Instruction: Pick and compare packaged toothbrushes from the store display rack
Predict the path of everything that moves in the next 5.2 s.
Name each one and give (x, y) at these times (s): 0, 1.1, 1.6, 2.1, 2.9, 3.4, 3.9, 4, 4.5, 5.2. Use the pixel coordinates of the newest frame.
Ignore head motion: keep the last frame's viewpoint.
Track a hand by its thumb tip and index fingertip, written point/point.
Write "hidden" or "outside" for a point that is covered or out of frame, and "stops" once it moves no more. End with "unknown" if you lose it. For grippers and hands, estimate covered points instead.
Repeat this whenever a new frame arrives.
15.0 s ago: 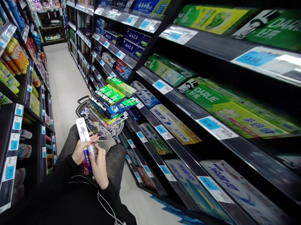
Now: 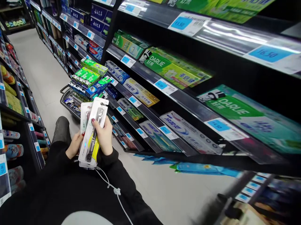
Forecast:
white and yellow pack with dark toothbrush: (94, 133) (113, 127) (78, 125) (67, 95) hidden hidden hidden hidden hidden hidden
white and yellow pack with pink toothbrush: (85, 125) hidden (55, 125) (53, 123) (63, 114) (70, 103) (87, 96) (81, 100) (74, 100) (70, 97)
white and yellow pack with black-grey toothbrush: hidden hidden hidden hidden (54, 116) (64, 124) (63, 124) (63, 124) (55, 122) (45, 122)
right hand: (93, 119)/(96, 116) (113, 119)/(109, 118) (75, 120)/(77, 122) (62, 94)/(61, 98) (68, 114)/(69, 118) (75, 108)/(76, 114) (82, 106)/(83, 112) (81, 106)/(81, 111) (77, 106)/(78, 108) (67, 97)/(66, 99)

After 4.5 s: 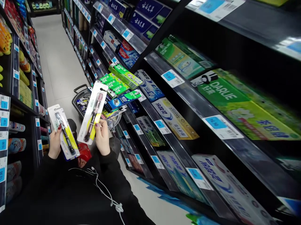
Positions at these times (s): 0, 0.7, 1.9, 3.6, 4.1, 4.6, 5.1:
white and yellow pack with pink toothbrush: (93, 113) (84, 99) hidden hidden hidden hidden hidden
white and yellow pack with black-grey toothbrush: (64, 132) (53, 126) (94, 113) (134, 114) (80, 117) hidden hidden
slim white and purple toothbrush pack: hidden hidden (79, 142) (75, 138) (63, 134) (61, 127) (72, 129)
slim blue and white toothbrush pack: hidden hidden (74, 143) (71, 139) (59, 135) (57, 128) (67, 131)
slim blue and white toothbrush pack: hidden hidden (69, 145) (67, 141) (56, 136) (54, 130) (64, 133)
left hand: (61, 126)/(63, 125) (50, 119)/(52, 119) (69, 131)/(75, 128) (68, 129)/(73, 126) (55, 126)/(59, 123) (57, 123)/(57, 118) (69, 128)/(61, 116)
right hand: (96, 123)/(95, 123) (80, 99)/(79, 100) (102, 128)/(98, 131) (118, 125)/(117, 127) (81, 116)/(81, 118) unknown

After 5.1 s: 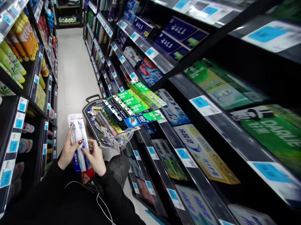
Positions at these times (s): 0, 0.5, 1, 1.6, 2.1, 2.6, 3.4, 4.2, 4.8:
slim white and purple toothbrush pack: (82, 142) (123, 153) (128, 159) (135, 164) (91, 139) (91, 111) hidden hidden hidden
slim blue and white toothbrush pack: (77, 144) (75, 153) (77, 157) (75, 155) (70, 149) (63, 135) (85, 143) (110, 141) (104, 129)
slim blue and white toothbrush pack: (73, 145) (71, 155) (74, 159) (72, 156) (67, 150) (60, 136) (76, 147) (71, 147) (70, 145)
left hand: (79, 140)/(73, 125) (79, 148)/(65, 129) (81, 154)/(68, 132) (79, 152)/(66, 131) (73, 145)/(61, 130) (64, 129)/(53, 120) (78, 141)/(79, 137) (74, 143)/(75, 136) (72, 140)/(74, 136)
right hand: (81, 149)/(85, 143) (117, 161)/(111, 156) (121, 163)/(118, 159) (127, 176)/(120, 169) (92, 143)/(92, 136) (84, 112)/(84, 114) (88, 151)/(89, 142) (113, 159)/(112, 146) (107, 139)/(111, 131)

